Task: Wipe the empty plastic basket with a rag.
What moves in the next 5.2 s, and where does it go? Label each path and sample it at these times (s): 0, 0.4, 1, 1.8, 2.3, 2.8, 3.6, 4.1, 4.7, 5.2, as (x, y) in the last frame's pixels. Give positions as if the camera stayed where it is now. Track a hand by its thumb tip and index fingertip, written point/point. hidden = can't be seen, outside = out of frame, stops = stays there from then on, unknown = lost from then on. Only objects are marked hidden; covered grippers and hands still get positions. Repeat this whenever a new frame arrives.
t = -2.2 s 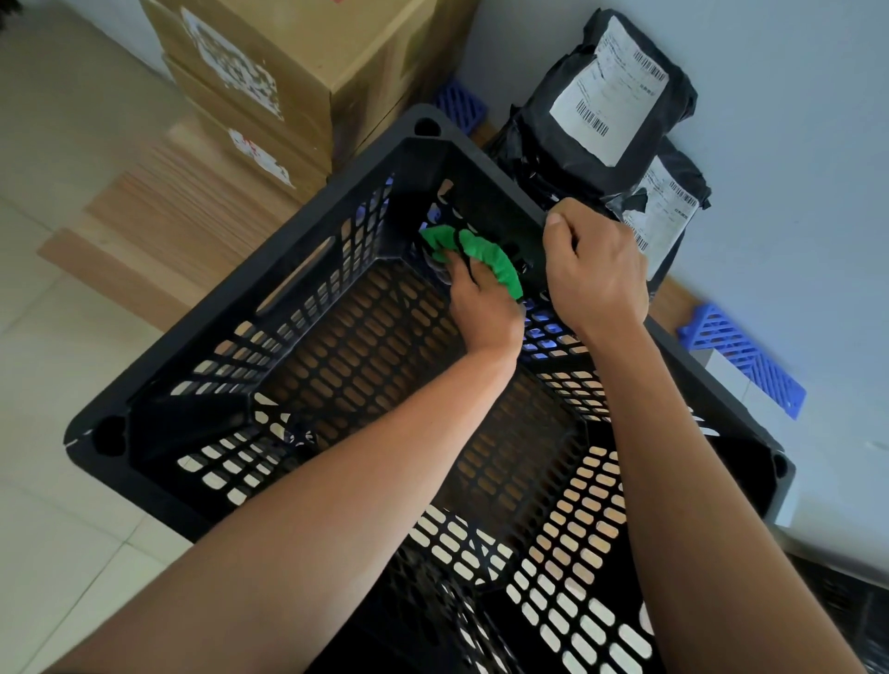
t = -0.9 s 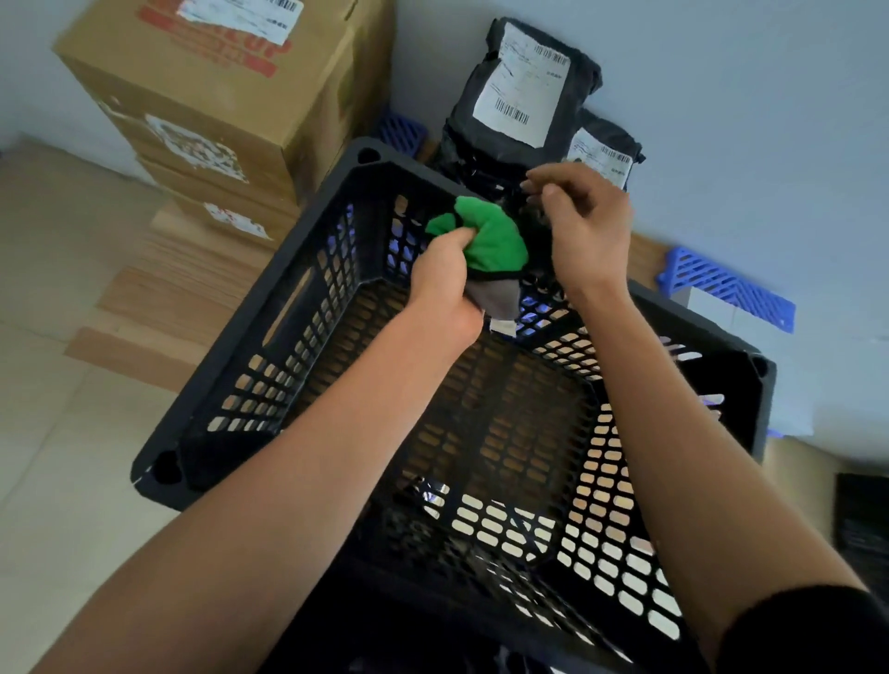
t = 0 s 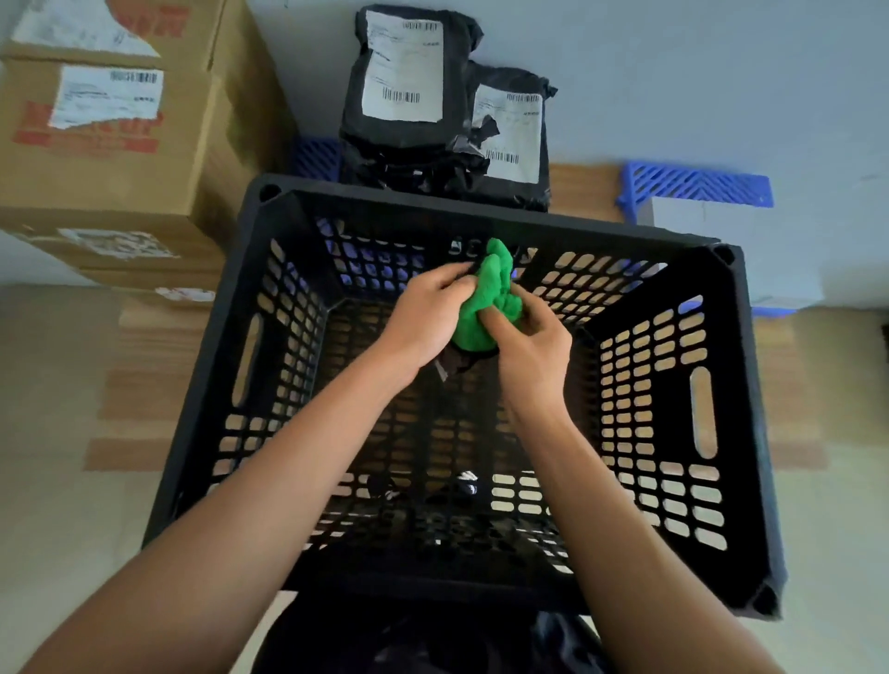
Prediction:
green and grey rag: (485, 303) (504, 299) (500, 249) (475, 295) (477, 289) (469, 301) (455, 305) (616, 282) (599, 290) (554, 310)
left hand: (472, 278)/(486, 268) (445, 238)/(470, 226) (441, 189)/(464, 199) (438, 191)/(458, 201) (437, 191)/(459, 199) (439, 189)/(460, 199) (437, 188)/(458, 199) (448, 193)/(468, 204) (560, 214)/(589, 209) (561, 212)/(589, 209)
right hand: (488, 310)/(505, 285) (517, 300)/(544, 288) (480, 246)/(524, 252) (441, 305)/(490, 303) (435, 300)/(485, 290) (463, 308)/(484, 307) (445, 317)/(450, 308) (600, 298)/(640, 294) (531, 298)/(602, 290) (545, 323)/(561, 318)

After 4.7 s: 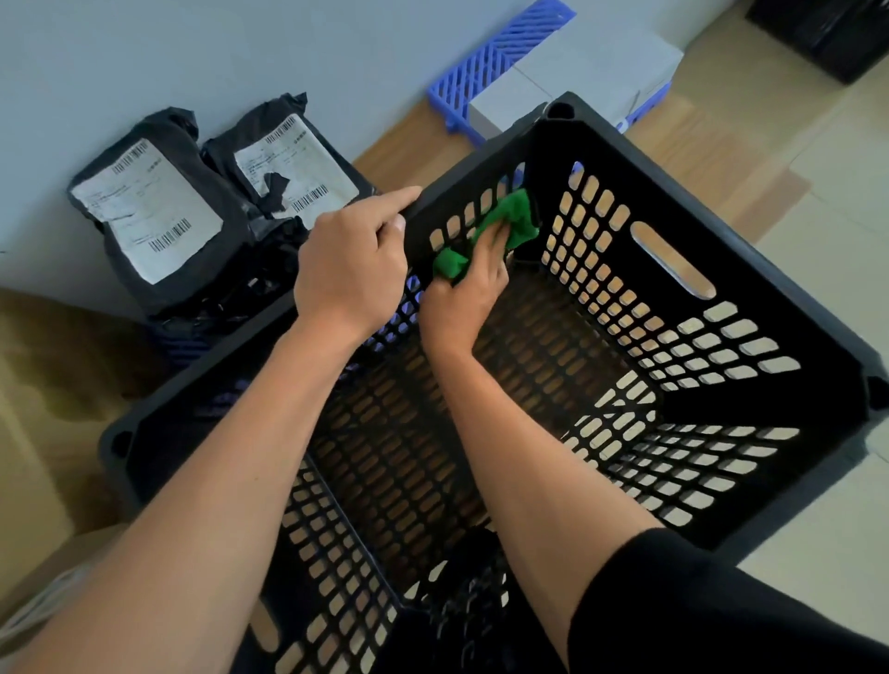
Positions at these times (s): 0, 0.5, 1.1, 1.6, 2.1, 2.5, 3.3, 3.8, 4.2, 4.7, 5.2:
green and grey rag: (496, 229) (478, 274) (497, 198) (495, 274) (542, 206) (551, 187) (557, 285) (556, 244) (594, 199) (580, 210) (578, 203)
left hand: (392, 213)/(414, 182) (392, 211)/(414, 183) (393, 213)/(410, 184) (394, 212)/(415, 182) (393, 214)/(413, 187) (394, 217)/(416, 190) (550, 283)/(503, 221) (537, 249)/(511, 211) (596, 193)/(561, 167) (589, 230)/(564, 202) (614, 207)/(570, 188)
right hand: (448, 288)/(498, 227) (481, 293)/(490, 273) (484, 226)/(528, 183) (484, 286)/(494, 269) (551, 221)/(551, 234) (556, 202)/(555, 181) (572, 273)/(555, 219) (625, 170)/(595, 147) (639, 160)/(610, 119) (644, 154)/(616, 112) (644, 156)/(616, 116)

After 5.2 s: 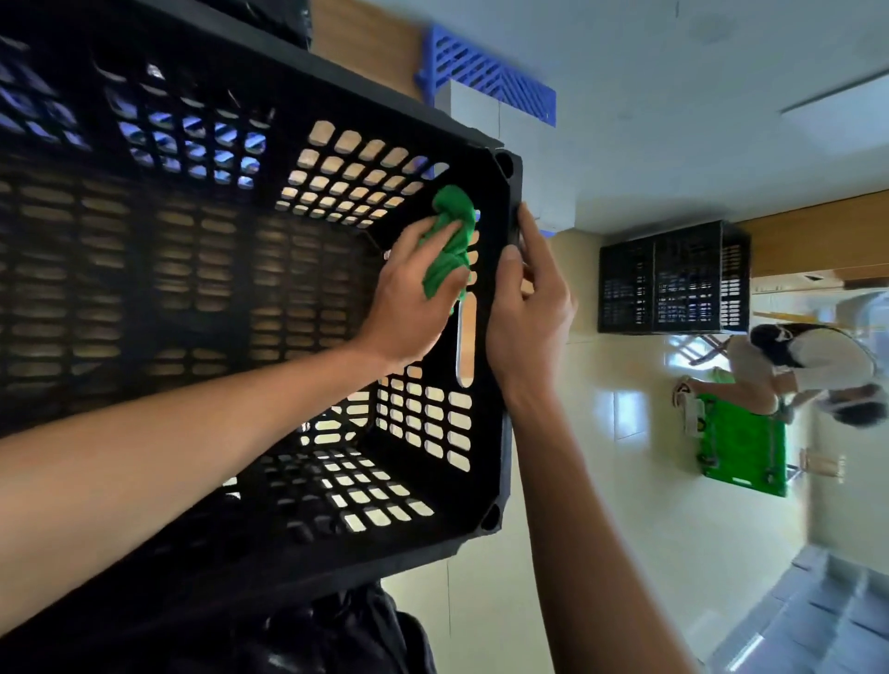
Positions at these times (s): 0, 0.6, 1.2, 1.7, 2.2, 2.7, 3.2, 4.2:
green and grey rag: (450, 239) (422, 251) (388, 276) (437, 270) (386, 298) (461, 313) (388, 325) (449, 406)
left hand: (468, 267)/(455, 223) (412, 284)/(421, 243) (389, 268)/(388, 248) (433, 319)/(432, 263) (389, 325)/(382, 287) (460, 351)/(458, 292) (390, 341)/(383, 310) (461, 431)/(464, 386)
right hand: (515, 254)/(526, 209) (523, 257)/(534, 220) (520, 256)/(535, 222) (520, 255)/(533, 218) (521, 255)/(535, 223) (521, 255)/(532, 221) (519, 253)/(530, 220) (522, 260)/(536, 227)

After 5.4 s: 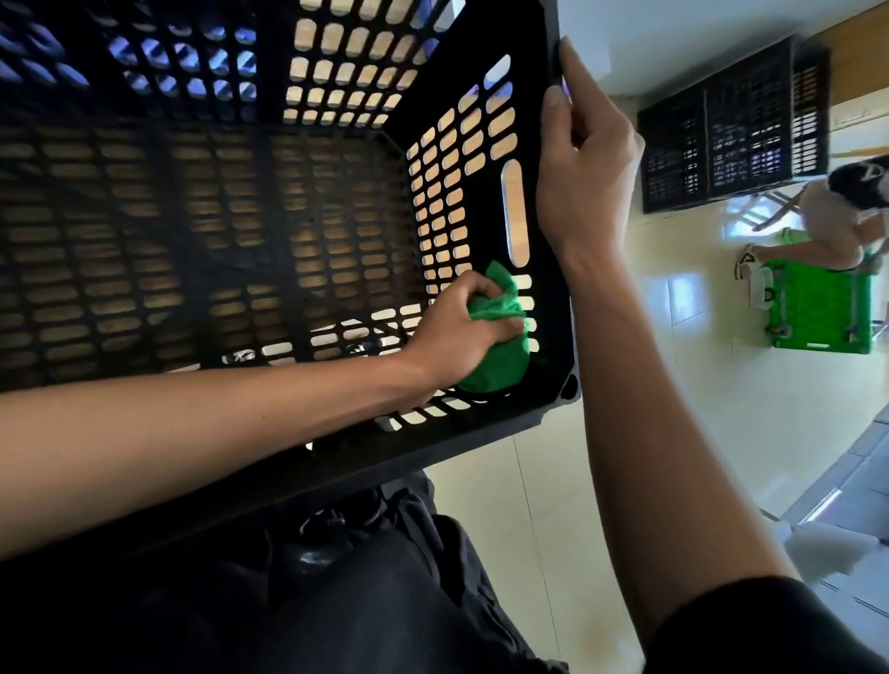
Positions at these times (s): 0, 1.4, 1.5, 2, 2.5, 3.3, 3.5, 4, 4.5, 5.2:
green and grey rag: (497, 333) (453, 387) (483, 388) (475, 373) (393, 351) (481, 375) (443, 360) (412, 358) (374, 428) (333, 387)
left hand: (525, 319)/(503, 302) (485, 382)/(513, 363) (509, 387)/(529, 373) (462, 383)/(483, 373) (379, 362)/(392, 354) (461, 382)/(482, 376) (429, 369)/(443, 362) (416, 362)/(434, 346) (400, 417)/(437, 418) (332, 386)/(328, 400)
right hand: (567, 101)/(577, 56) (563, 332)/(586, 283) (562, 335)/(585, 286) (555, 336)/(583, 294) (557, 333)/(584, 295) stops

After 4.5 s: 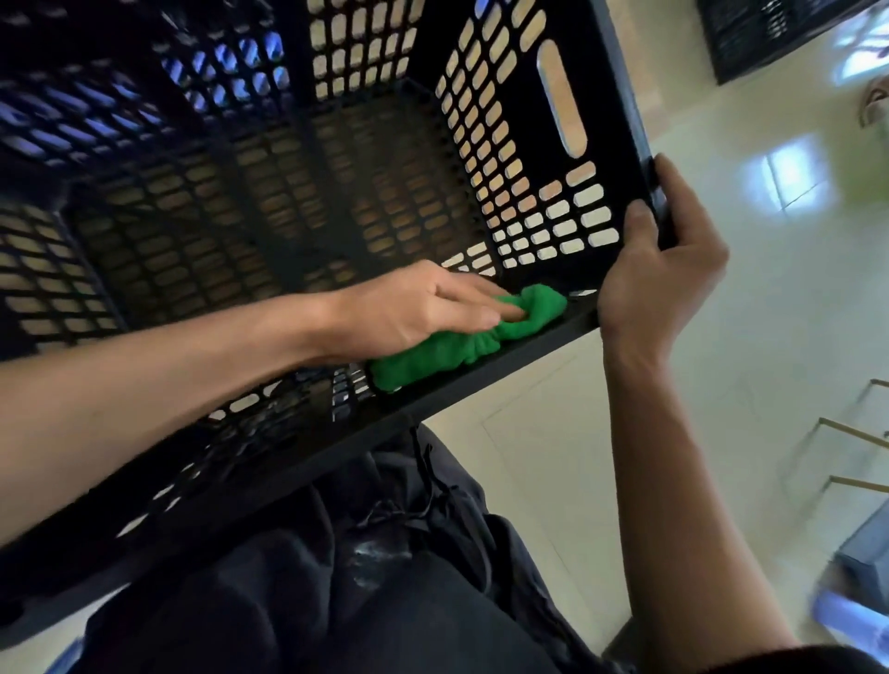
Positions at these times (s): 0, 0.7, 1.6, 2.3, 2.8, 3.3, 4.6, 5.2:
green and grey rag: (465, 341) (421, 329) (417, 349) (341, 360) (315, 406) (290, 340) (162, 513) (250, 410)
left hand: (487, 324)/(523, 319) (420, 328)/(420, 344) (398, 369)/(432, 348) (348, 362)/(368, 348) (355, 389)/(395, 363) (314, 311)/(324, 256) outside (12, 565)/(15, 482)
right hand: (638, 209)/(661, 158) (637, 206)/(661, 159) (638, 207)/(658, 155) (641, 211)/(654, 158) (642, 228)/(644, 159) (464, 264)/(434, 192) (175, 505)/(110, 522) (280, 391)/(290, 404)

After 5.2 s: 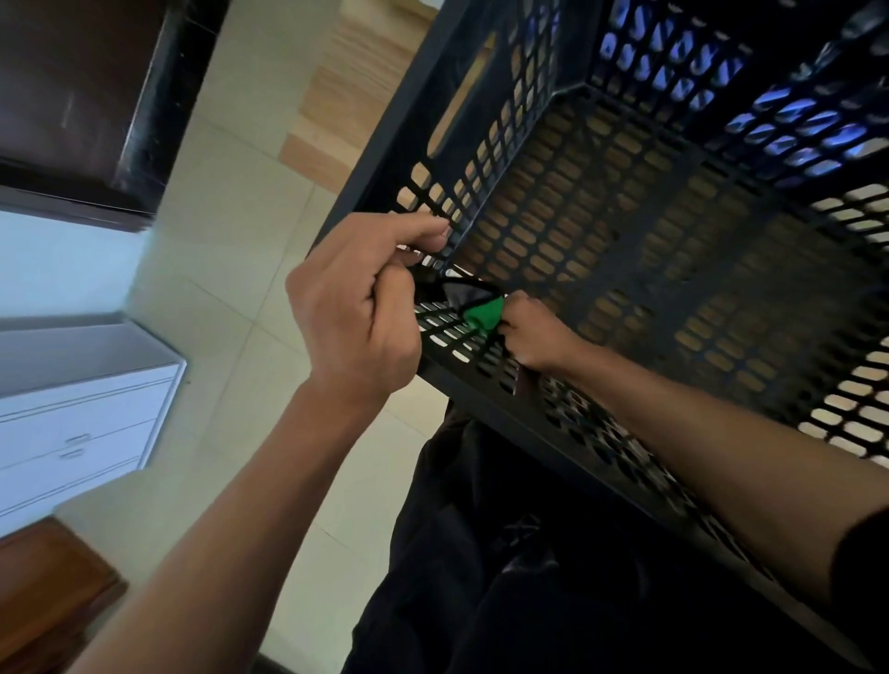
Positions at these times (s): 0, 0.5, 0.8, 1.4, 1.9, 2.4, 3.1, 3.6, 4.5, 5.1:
green and grey rag: (478, 308) (460, 306) (488, 333) (608, 286) (474, 195) outside (53, 39) (229, 2) (312, 106) (313, 130)
left hand: (374, 251)/(424, 217) (375, 230)/(426, 200) (378, 234)/(429, 198) (488, 241)/(522, 199) (436, 226)/(428, 122) (46, 137)/outside (7, 28)/(36, 34) (209, 17)/(238, 7) (283, 79)/(306, 65) outside
right hand: (505, 324)/(496, 337) (477, 304)/(424, 288) (481, 325)/(433, 302) (646, 264)/(623, 174) (528, 170)/outside unknown

